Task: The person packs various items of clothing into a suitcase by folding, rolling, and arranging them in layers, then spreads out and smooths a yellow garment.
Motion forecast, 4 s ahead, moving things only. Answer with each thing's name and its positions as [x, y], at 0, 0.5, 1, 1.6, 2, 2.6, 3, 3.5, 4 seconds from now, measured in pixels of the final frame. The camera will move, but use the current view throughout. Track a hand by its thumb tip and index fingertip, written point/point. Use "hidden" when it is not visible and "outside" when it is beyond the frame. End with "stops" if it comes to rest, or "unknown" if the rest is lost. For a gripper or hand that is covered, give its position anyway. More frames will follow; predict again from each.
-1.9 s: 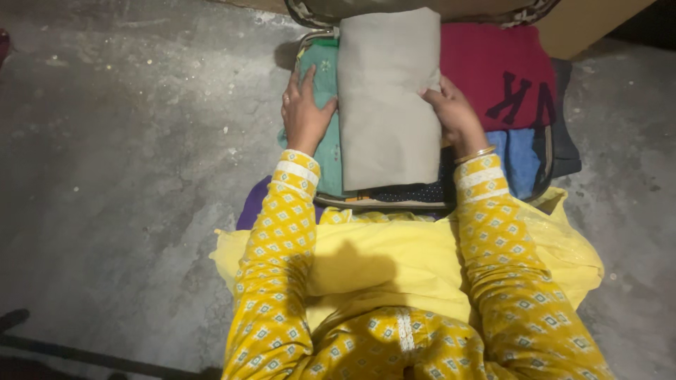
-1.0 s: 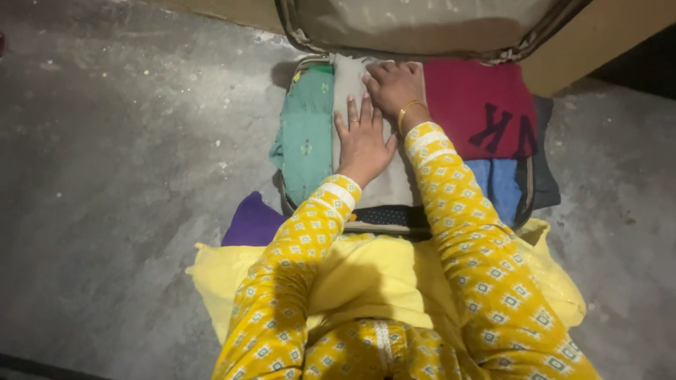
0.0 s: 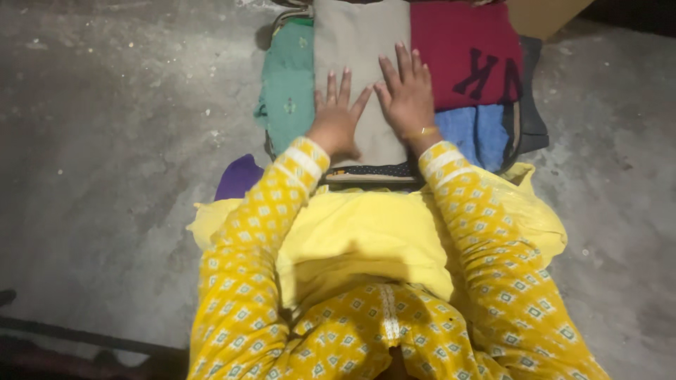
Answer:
left hand: [358, 156]/[368, 85] [353, 127]/[371, 80] [353, 138]/[361, 94] [358, 148]/[368, 88] [359, 152]/[373, 79] [344, 87]/[299, 50] [333, 81]/[298, 49] [251, 89]/[254, 89] [316, 103]/[276, 88]
right hand: [376, 87]/[383, 56] [376, 82]/[383, 54] [321, 37]/[321, 22] [326, 30]/[333, 17] [364, 19]/[371, 22] [352, 26]/[366, 1] stops

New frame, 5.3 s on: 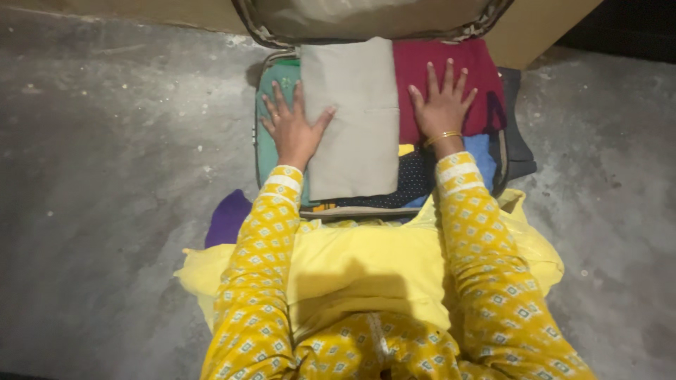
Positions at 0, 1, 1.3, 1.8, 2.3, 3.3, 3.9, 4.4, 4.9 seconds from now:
yellow embroidered top: [368, 268] [368, 268] [368, 268] [368, 268] [368, 268] [368, 268] [380, 262] [404, 242] [356, 135]
left hand: [335, 109]/[296, 78] [402, 114]/[381, 73] [398, 112]/[378, 73] [371, 109]/[366, 72] [375, 108]/[360, 73] [349, 205]/[345, 198] [350, 227]/[349, 215] [321, 248]/[324, 219] [222, 92]/[188, 52]
right hand: [410, 87]/[432, 60] [444, 89]/[465, 65] [421, 83]/[446, 51] [369, 80]/[376, 56] [332, 75]/[335, 54] [449, 204]/[447, 185] [422, 234]/[410, 199] [539, 154]/[534, 134] [511, 73]/[532, 44]

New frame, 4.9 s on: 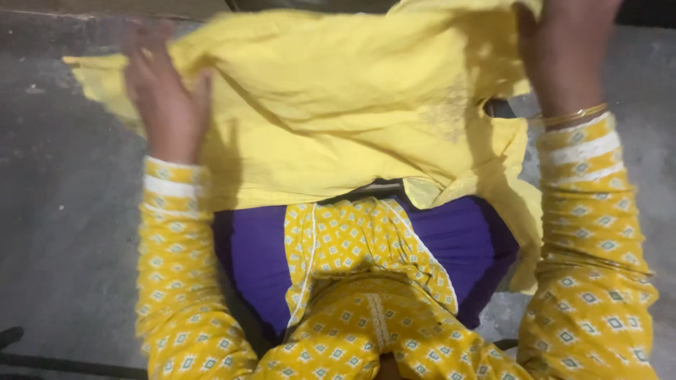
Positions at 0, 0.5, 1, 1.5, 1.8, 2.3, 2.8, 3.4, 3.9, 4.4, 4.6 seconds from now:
yellow embroidered top: [349, 106] [370, 106] [371, 101] [374, 84] [381, 77] [381, 75] [372, 88] [368, 89] [369, 85] [361, 87] [363, 87]
left hand: [210, 71]/[170, 30] [362, 194]/[357, 167] [327, 152]/[327, 149] [276, 135]/[265, 122] [345, 95]/[337, 78] [434, 97]/[423, 91] [420, 124]/[411, 119] [417, 119]/[414, 113] [397, 98]/[394, 88] [390, 97]/[394, 87] [388, 97]/[392, 85]
right hand: [512, 26]/outside [471, 183]/[467, 156] [518, 125]/[522, 104] [473, 24]/outside [459, 52]/[461, 36] [510, 20]/outside [511, 59]/[524, 42] [489, 38]/[497, 30] [463, 34]/[472, 11] [427, 91]/[422, 71] [402, 93]/[403, 59]

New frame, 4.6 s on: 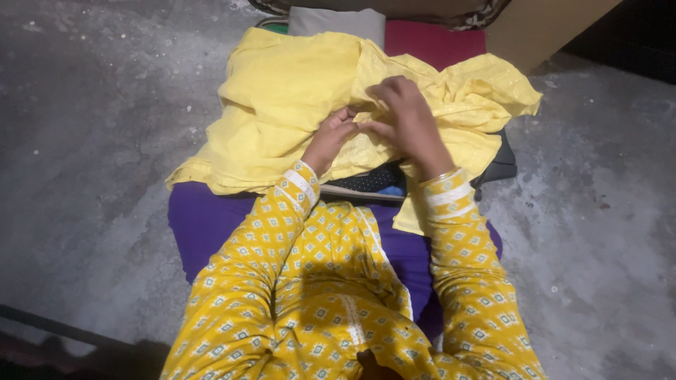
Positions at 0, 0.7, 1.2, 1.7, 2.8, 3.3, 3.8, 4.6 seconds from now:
left hand: [360, 121]/[367, 111] [366, 123]/[363, 111] [360, 125]/[359, 108] [358, 118]/[358, 90] [334, 98]/[337, 92] [330, 101]/[331, 95] [309, 78]/[309, 71] [315, 78]/[308, 72]
right hand: [367, 121]/[373, 90] [382, 93]/[382, 85] [376, 103]/[372, 94] [372, 110]/[367, 99] [528, 99]/[548, 81] [510, 125]/[524, 118] [494, 101]/[506, 85] [380, 167]/[373, 156]

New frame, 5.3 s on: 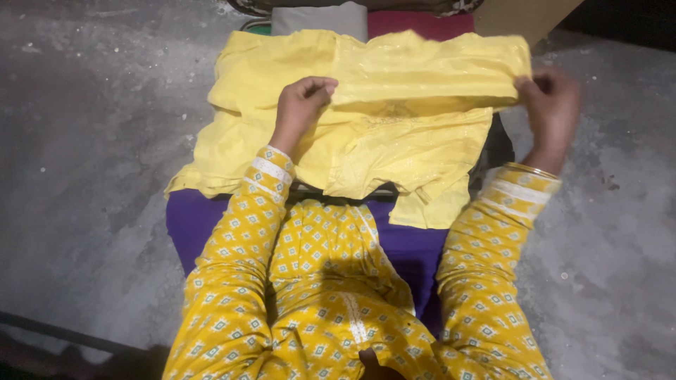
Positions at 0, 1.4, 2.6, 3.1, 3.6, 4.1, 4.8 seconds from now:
yellow embroidered top: [343, 114] [350, 80] [342, 80] stops
right hand: [517, 85]/[524, 83] [516, 65]/[534, 45] [372, 98]/[378, 64] [356, 114]/[361, 77] [361, 112]/[367, 74] [416, 85]/[435, 50] [431, 73]/[439, 47]

